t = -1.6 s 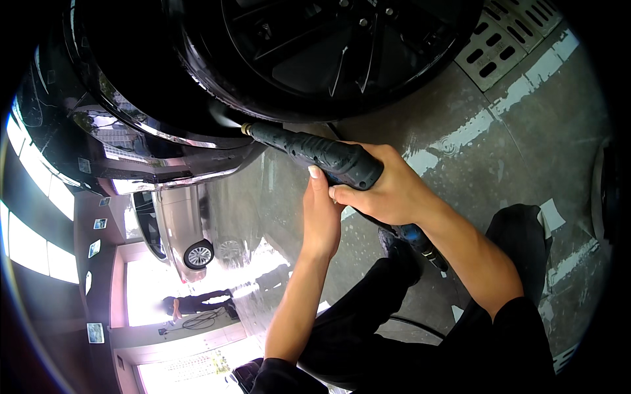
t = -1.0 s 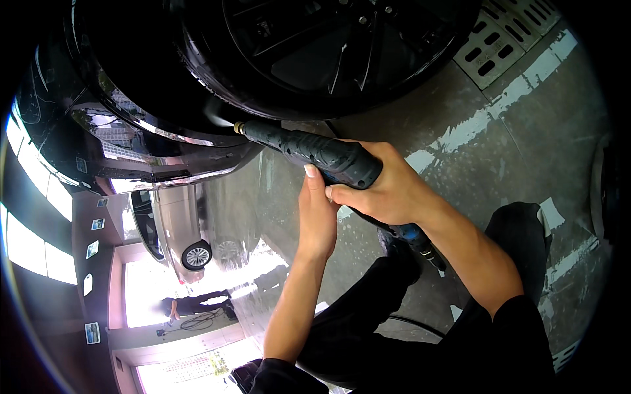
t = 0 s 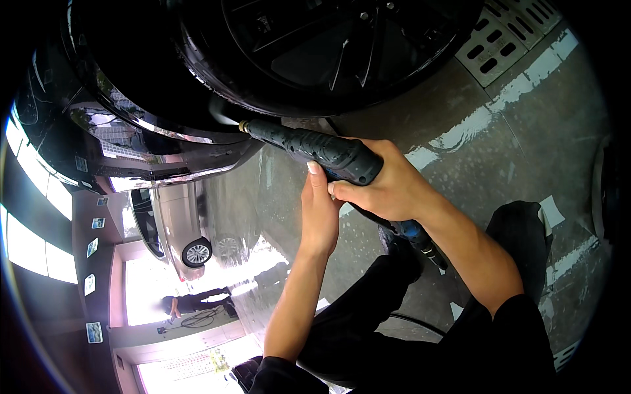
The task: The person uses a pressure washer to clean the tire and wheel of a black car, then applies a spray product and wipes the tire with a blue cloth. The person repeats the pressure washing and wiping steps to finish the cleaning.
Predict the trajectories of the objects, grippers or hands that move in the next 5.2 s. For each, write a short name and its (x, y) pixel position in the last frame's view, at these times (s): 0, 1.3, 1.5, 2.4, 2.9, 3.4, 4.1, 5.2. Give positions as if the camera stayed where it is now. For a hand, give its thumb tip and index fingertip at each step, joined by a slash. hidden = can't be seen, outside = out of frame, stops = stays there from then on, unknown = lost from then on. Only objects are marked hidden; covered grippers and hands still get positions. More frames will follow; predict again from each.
black and blue pressure washer gun with hose: (340, 158) (345, 156) (345, 155) (340, 156) (344, 158) (351, 153) (359, 158) (254, 154)
left hand: (304, 162)/(336, 154) (312, 159)/(343, 152) (311, 158)/(341, 151) (305, 159)/(334, 149) (310, 161)/(340, 153) (321, 156)/(355, 152) (339, 164)/(370, 159) (239, 167)/(272, 136)
right hand: (336, 189)/(332, 169) (342, 185)/(338, 166) (340, 185)/(335, 164) (333, 186)/(331, 165) (337, 186)/(333, 168) (345, 183)/(340, 161) (355, 188)/(346, 154) (255, 182)/(252, 130)

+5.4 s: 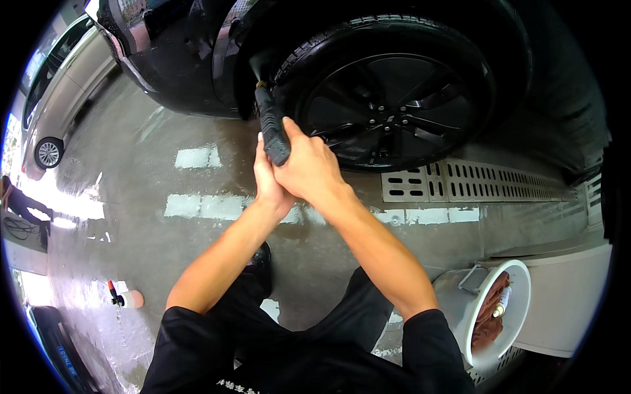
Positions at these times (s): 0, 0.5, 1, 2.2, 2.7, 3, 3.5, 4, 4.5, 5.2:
black and blue pressure washer gun with hose: (274, 136) (269, 131) (278, 157) (308, 160) (305, 160) (302, 161) (290, 156) (281, 149) (281, 153) (285, 160)
left hand: (258, 136)/(295, 134) (254, 130)/(286, 132) (258, 152)/(289, 151) (289, 152)/(301, 157) (289, 154)/(301, 158) (288, 156)/(302, 164) (275, 144)/(297, 156) (268, 139)/(286, 150) (265, 139)/(287, 149) (271, 147)/(290, 158)
right hand: (277, 155)/(290, 123) (269, 150)/(280, 133) (275, 177)/(290, 140) (297, 179)/(300, 157) (296, 178)/(299, 161) (293, 180)/(297, 164) (280, 167)/(287, 147) (270, 162)/(277, 145) (267, 161)/(274, 147) (276, 173)/(282, 152)

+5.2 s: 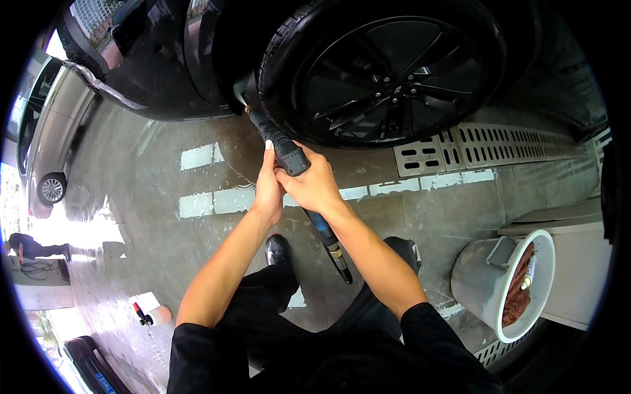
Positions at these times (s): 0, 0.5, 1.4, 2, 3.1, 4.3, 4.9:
black and blue pressure washer gun with hose: (288, 154) (289, 151) (314, 163) (445, 16) (268, 83) (517, 53) (522, 168)
left hand: (270, 142)/(293, 149) (268, 140)/(293, 146) (277, 147)/(330, 130) (421, 229)/(402, 190) (426, 242)/(416, 235) (411, 266)/(398, 262) (314, 236)/(304, 231)
right hand: (280, 171)/(282, 145) (280, 170)/(283, 141) (319, 200)/(332, 130) (411, 36)/(423, 31) (258, 98)/(263, 76) (498, 71)/(497, 48) (515, 157)/(513, 160)

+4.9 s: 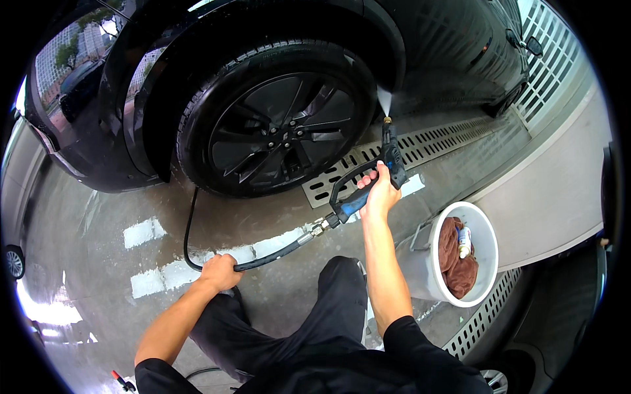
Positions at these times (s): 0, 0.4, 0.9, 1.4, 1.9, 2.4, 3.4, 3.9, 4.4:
black and blue pressure washer gun with hose: (390, 165) (370, 124) (390, 160) (389, 147) (387, 181) (366, 108) (377, 206) (376, 206) (357, 162)
left hand: (242, 273)/(234, 271) (255, 278)/(248, 275) (245, 273)/(238, 270) (246, 271)/(240, 271) (243, 271)/(238, 269) (257, 277)/(251, 274) (241, 285)/(235, 284) (240, 288)/(234, 283) (258, 293)/(250, 293)
right hand: (380, 160)/(380, 163) (356, 132)/(357, 139) (381, 161)/(380, 165) (382, 149)/(381, 152) (381, 175)/(379, 178) (349, 116)/(350, 120) (382, 207)/(377, 215) (379, 208)/(375, 214) (355, 169)/(346, 185)

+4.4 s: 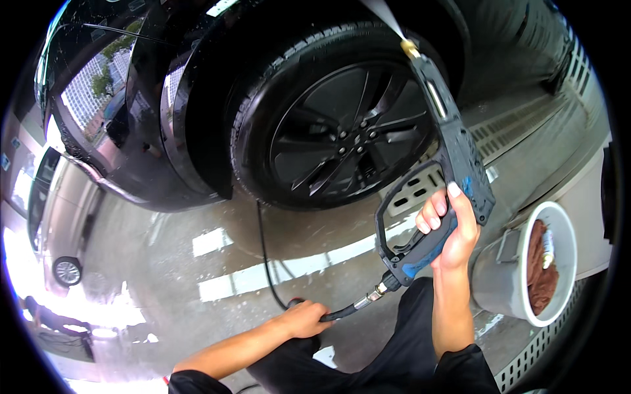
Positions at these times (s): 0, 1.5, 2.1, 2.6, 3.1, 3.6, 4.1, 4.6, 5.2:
black and blue pressure washer gun with hose: (459, 172) (434, 208) (483, 216) (486, 215) (487, 216) (477, 209) (493, 200) (454, 215) (443, 163)
left hand: (333, 322)/(324, 320) (444, 281)/(423, 279) (468, 248)/(448, 259) (468, 248)/(446, 264) (470, 251)/(451, 261) (466, 246)/(445, 258) (457, 280)/(441, 274) (376, 304)/(362, 313) (402, 297)/(390, 304)
right hand: (458, 183)/(447, 204) (503, 182)/(497, 173) (447, 23)/(469, 32) (463, 62)/(479, 70) (463, 56)/(477, 65) (478, 113)/(480, 124) (509, 178)/(497, 178) (470, 199)/(468, 205) (484, 169)/(482, 165)

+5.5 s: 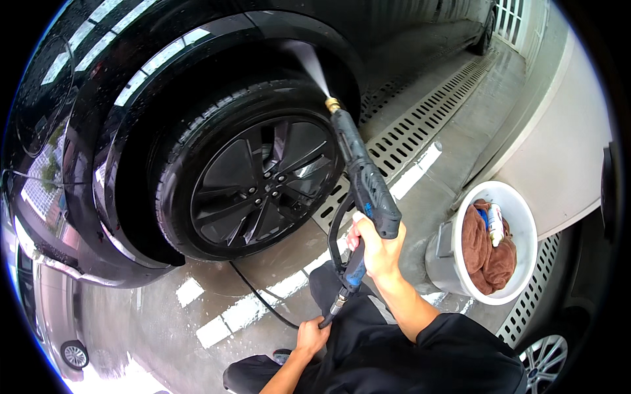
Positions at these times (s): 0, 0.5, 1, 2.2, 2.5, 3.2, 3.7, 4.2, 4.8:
black and blue pressure washer gun with hose: (371, 192) (317, 215) (383, 221) (266, 272) (250, 305) (300, 274) stops
white aerosol spray can: (495, 224) (495, 224) (495, 224) (495, 224) (488, 216) (519, 213) (402, 233) (370, 229) (352, 186)
left hand: (329, 321)/(325, 325) (327, 321)/(323, 326) (315, 327)/(312, 333) (193, 318)/(185, 323) (197, 363)/(192, 364) (213, 342)/(209, 340) (400, 294)/(392, 266) (376, 272)/(353, 249) (358, 218)/(334, 191)
right hand: (348, 219)/(351, 207) (311, 259)/(327, 210) (366, 233)/(366, 236) (480, 225)/(482, 224) (478, 226)/(493, 217) (529, 207)/(547, 188) (420, 214)/(413, 154) (365, 222)/(375, 176) (330, 183)/(352, 146)

